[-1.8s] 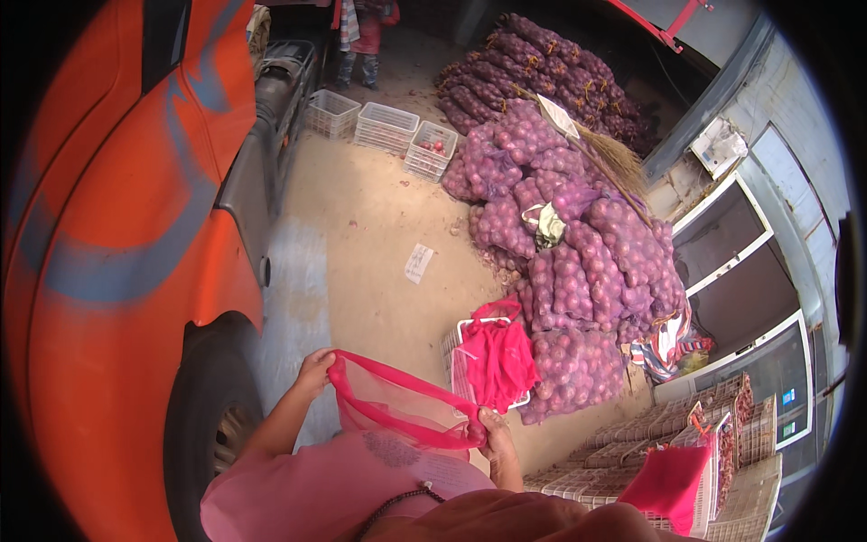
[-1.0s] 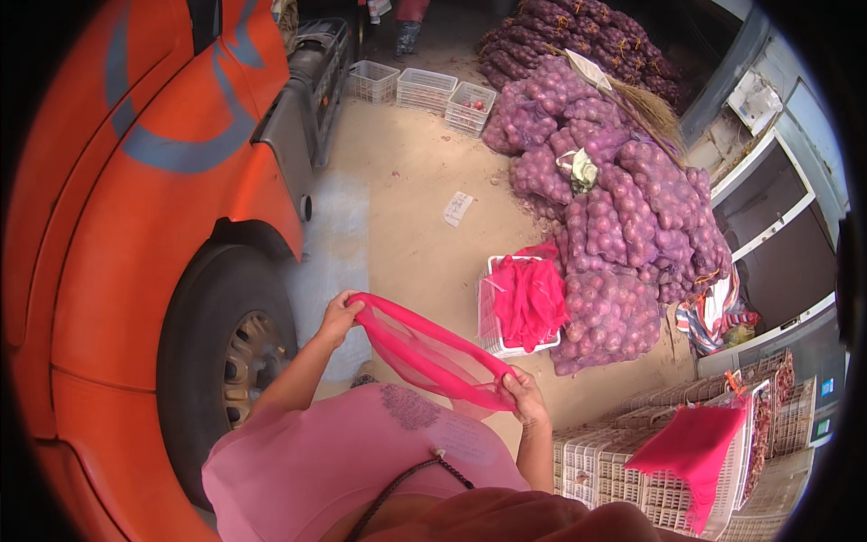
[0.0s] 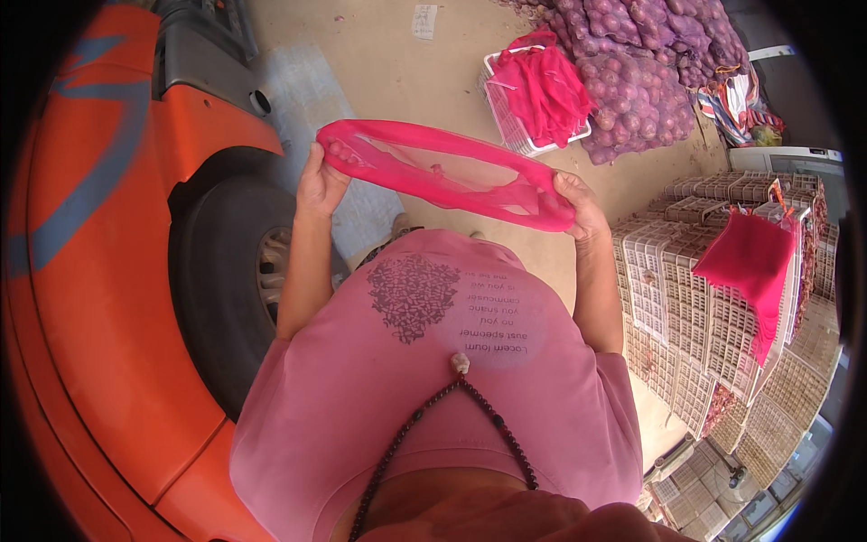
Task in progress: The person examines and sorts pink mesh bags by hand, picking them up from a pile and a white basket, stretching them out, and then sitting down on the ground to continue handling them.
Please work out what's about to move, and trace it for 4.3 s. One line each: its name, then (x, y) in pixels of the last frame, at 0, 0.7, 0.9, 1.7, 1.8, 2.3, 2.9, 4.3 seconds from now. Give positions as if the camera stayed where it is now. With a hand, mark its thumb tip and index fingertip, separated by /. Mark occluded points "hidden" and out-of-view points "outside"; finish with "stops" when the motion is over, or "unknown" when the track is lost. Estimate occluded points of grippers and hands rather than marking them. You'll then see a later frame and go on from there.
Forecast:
pink mesh bag: (444, 173) (437, 173) (431, 178) (430, 183) (421, 183) (452, 183) (444, 166) (430, 163)
left hand: (318, 139)/(334, 140) (313, 137)/(318, 142) (322, 137)/(328, 133) (298, 181)/(321, 180) (310, 181)/(318, 176) (333, 187)/(355, 200) (348, 170)/(355, 161) (331, 153)/(331, 143)
right hand: (556, 172)/(542, 178) (546, 179)/(530, 174) (513, 211)/(510, 197) (531, 159)/(522, 155) (511, 180)/(507, 169) (551, 147)/(539, 138) (548, 165)/(549, 155) (529, 175)/(532, 161)

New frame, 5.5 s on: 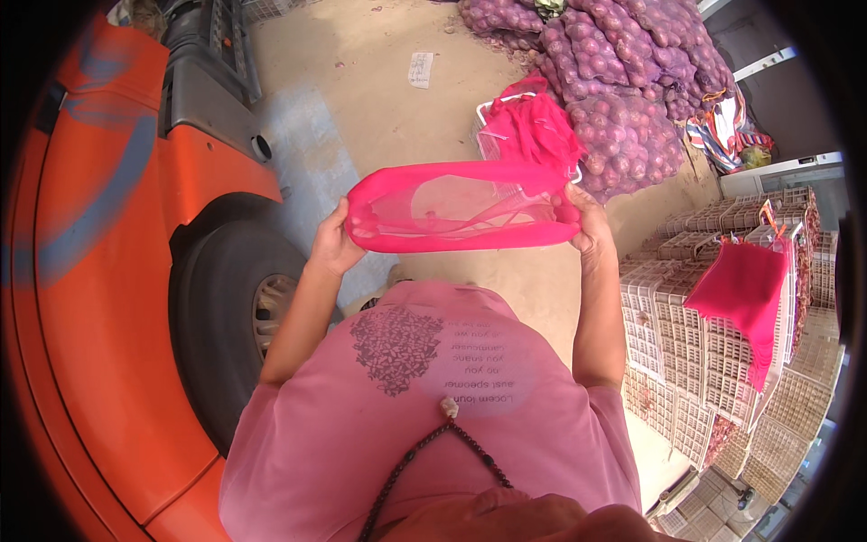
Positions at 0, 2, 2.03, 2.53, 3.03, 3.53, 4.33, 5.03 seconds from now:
pink mesh bag: hidden (750, 303) (749, 304) (739, 301) (675, 236) (551, 189) (460, 242) (481, 244)
left hand: (332, 196)/(354, 191) (469, 165)/(473, 165) (473, 170)/(477, 169) (488, 209)/(491, 206) (600, 204)/(589, 160) (530, 232)/(526, 198) (376, 260)/(377, 251) (408, 245)/(414, 249)
right hand: (564, 188)/(552, 183) (722, 296)/(726, 294) (721, 298)/(725, 296) (707, 275)/(705, 274) (646, 215)/(647, 213) (522, 211)/(512, 215) (560, 202)/(556, 197) (607, 221)/(602, 212)

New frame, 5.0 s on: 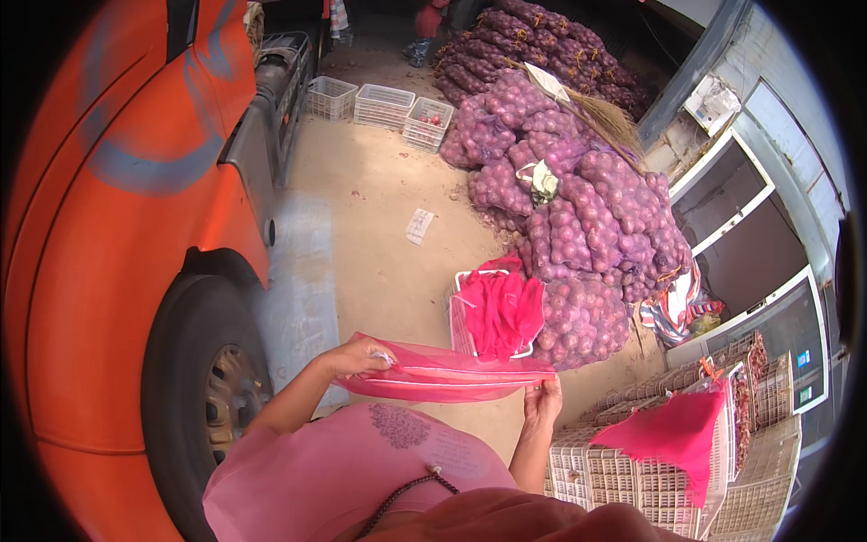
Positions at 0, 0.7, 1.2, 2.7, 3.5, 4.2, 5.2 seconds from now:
pink mesh bag: (444, 374) (452, 368) (391, 351) (432, 363) (388, 356) (408, 361) (419, 358)
left hand: (387, 358)/(390, 363) (368, 376)/(371, 358) (306, 301)/(311, 293) (328, 339)/(342, 353) (309, 313)/(308, 303) (329, 301)/(330, 292) (337, 299)/(340, 295)
right hand: (550, 372)/(548, 365) (553, 353)/(546, 349) (453, 401)/(451, 394) (530, 344)/(521, 335) (482, 372)/(482, 368) (495, 383)/(498, 369) (483, 392)/(488, 380)

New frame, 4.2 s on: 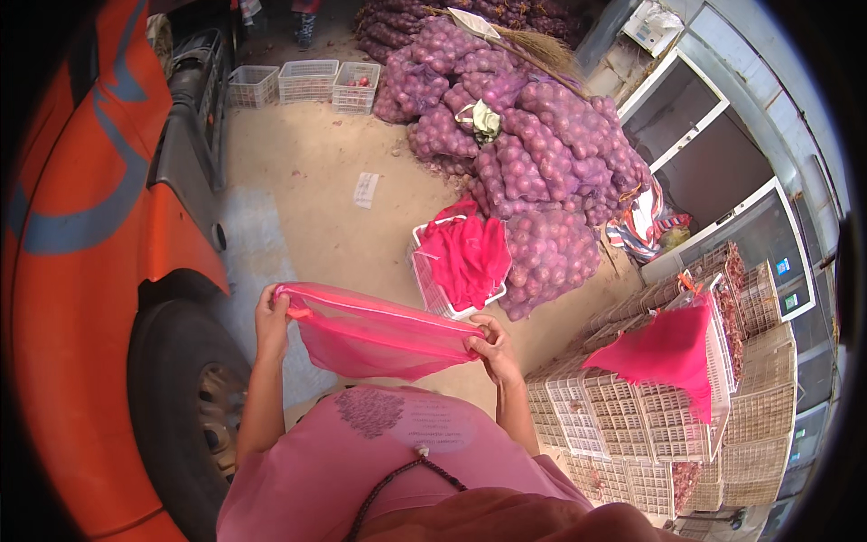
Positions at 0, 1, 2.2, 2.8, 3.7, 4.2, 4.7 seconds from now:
pink mesh bag: (379, 335) (391, 328) (524, 364) (596, 491) outside outside outside
left hand: (286, 294)/(285, 285) (294, 289)/(297, 284) (484, 291)/(490, 273) (641, 432)/(636, 441) outside outside outside
right hand: (473, 337)/(472, 322) (463, 349)/(465, 335) (572, 413)/(574, 411) outside outside outside unknown

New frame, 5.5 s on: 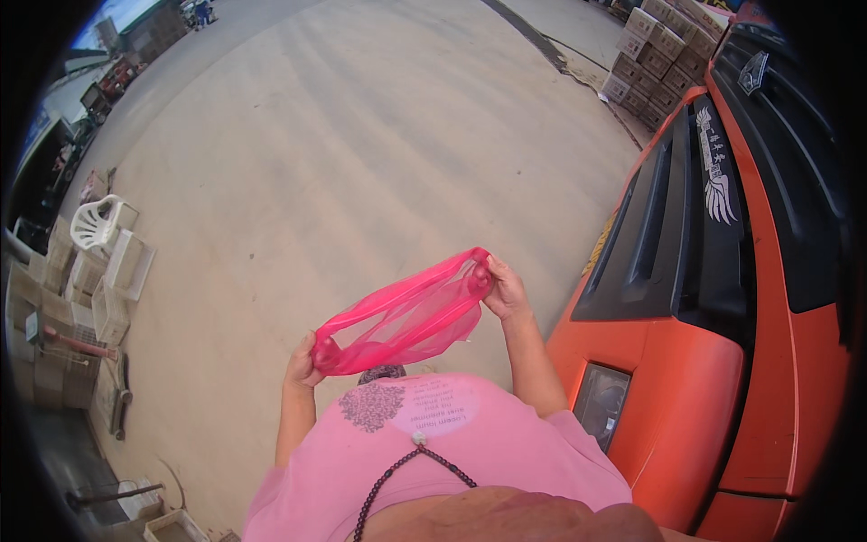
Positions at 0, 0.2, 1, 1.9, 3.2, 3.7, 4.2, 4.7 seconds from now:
pink mesh bag: (404, 317) (391, 273) (521, 122) (539, 64) (597, 53) (626, 58) (649, 80) (663, 81)
left hand: (305, 326)/(320, 337) (295, 259)/(309, 255) (495, 84)/(496, 96) (499, 62)/(500, 61) (579, 30)/(582, 37) (618, 46)/(620, 49) (636, 66)/(637, 68) (646, 63)/(650, 67)
right hand: (490, 254)/(475, 256) (466, 265)/(461, 265) (582, 150)/(579, 150) (574, 57)/(569, 60) (620, 76)/(619, 77) (637, 67)/(634, 69) (667, 92)/(669, 93) (677, 94)/(674, 94)

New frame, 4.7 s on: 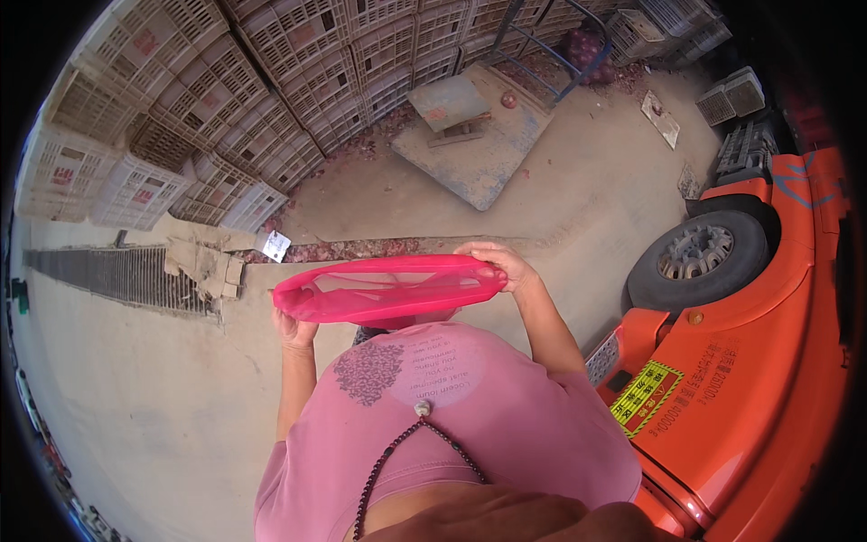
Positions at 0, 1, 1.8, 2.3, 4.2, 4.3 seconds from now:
pink mesh bag: (389, 290) (375, 170) (368, 166) (335, 221) outside outside
small wooden stool with grey seat: (451, 108) (445, 106) (466, 138) (470, 346) hidden hidden
left hand: (262, 295)/(285, 286) (362, 176)/(368, 184) (330, 174)/(332, 186) (327, 198)/(329, 209) outside (496, 538)/(491, 538)
right hand: (470, 252)/(454, 251) (445, 137)/(443, 145) (469, 161)/(477, 167) (452, 362)/(463, 375) unknown

